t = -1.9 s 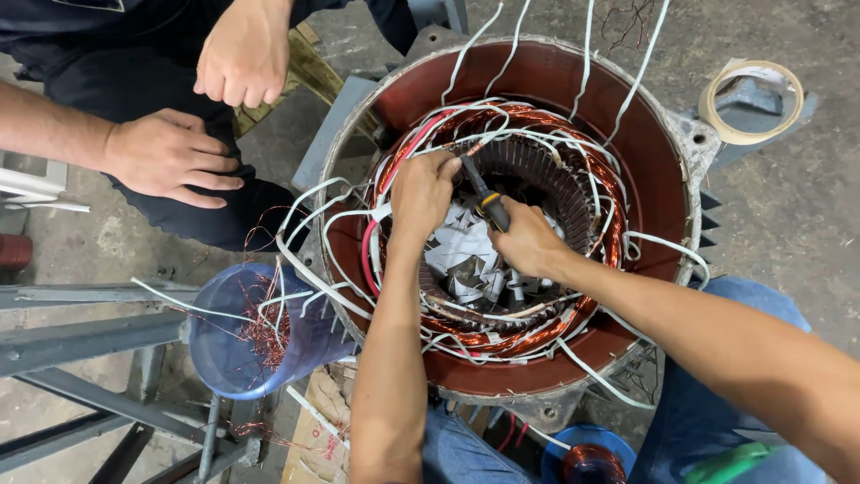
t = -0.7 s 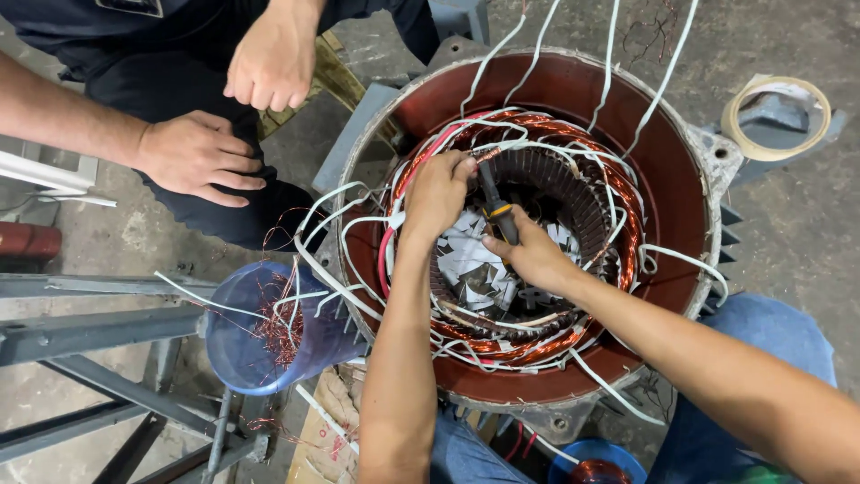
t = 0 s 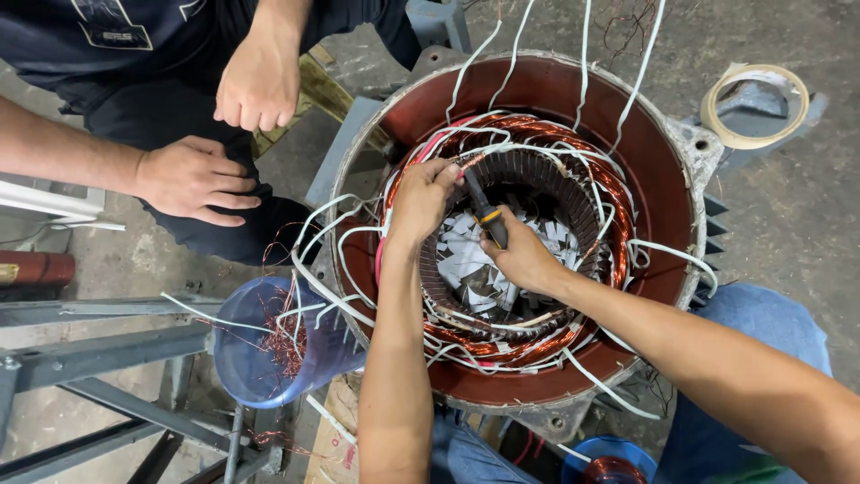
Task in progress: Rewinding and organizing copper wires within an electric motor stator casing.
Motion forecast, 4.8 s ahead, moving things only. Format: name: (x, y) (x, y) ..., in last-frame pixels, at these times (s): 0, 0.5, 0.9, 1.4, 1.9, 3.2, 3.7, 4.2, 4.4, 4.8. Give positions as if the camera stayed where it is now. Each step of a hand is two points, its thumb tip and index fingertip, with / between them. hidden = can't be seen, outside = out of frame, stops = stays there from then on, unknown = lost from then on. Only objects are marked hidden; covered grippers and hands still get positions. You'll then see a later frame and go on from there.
black and yellow pliers: (493, 222) (537, 225) (518, 214) (496, 216) (494, 196) (499, 274) (527, 241) (543, 195) (540, 190) (527, 164)
left hand: (454, 171)/(466, 180) (462, 176)/(466, 169) (460, 179)/(460, 173) (459, 175)/(463, 177) (453, 171)/(463, 171) (474, 161)/(470, 156) (469, 174)/(468, 169) (469, 169)/(470, 162) (465, 162)/(469, 156) (468, 161)/(467, 158)
right hand: (482, 248)/(483, 234) (515, 253)/(523, 247) (503, 234)/(515, 231) (490, 248)/(490, 244) (484, 222)/(486, 189) (530, 270)/(527, 268) (549, 252)/(551, 253) (552, 223)/(561, 214) (547, 220)/(551, 215) (511, 192)/(514, 182)

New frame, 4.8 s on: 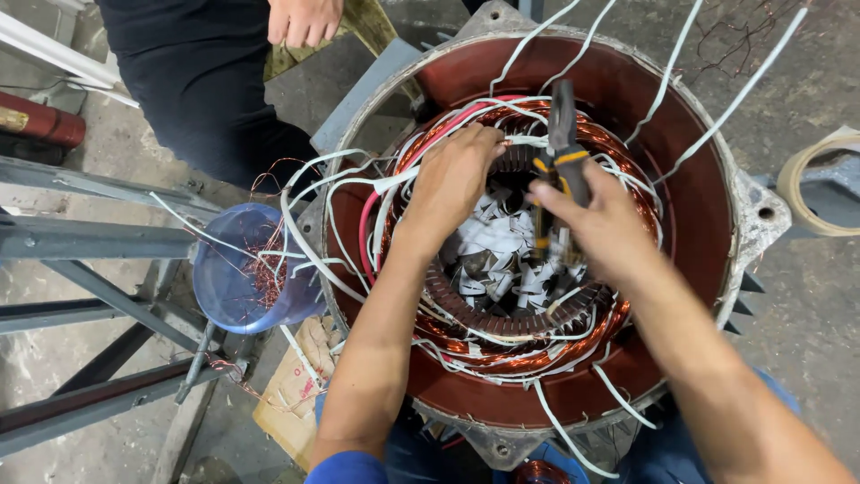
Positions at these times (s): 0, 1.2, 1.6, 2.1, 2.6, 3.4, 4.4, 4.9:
black and yellow pliers: (564, 168) (570, 174) (566, 160) (563, 165) (559, 167) (555, 173) (554, 173) (551, 202)
white-sleeved wire with twisted copper tip: (516, 140) (518, 180) (519, 148) (517, 146) (515, 149) (507, 152) (523, 147) (511, 141)
left hand: (500, 146)/(500, 141) (499, 196)/(500, 195) (497, 158)/(504, 151) (494, 157)/(509, 163) (493, 163)/(504, 161) (501, 164)/(515, 147) (505, 162)/(516, 149) (496, 149)/(494, 144)
right hand: (537, 196)/(544, 183) (552, 202)/(552, 157) (547, 204)/(552, 146) (540, 207)/(544, 147) (537, 203)/(539, 158) (537, 202)/(535, 165) (536, 202)/(535, 166) (527, 229)/(552, 213)

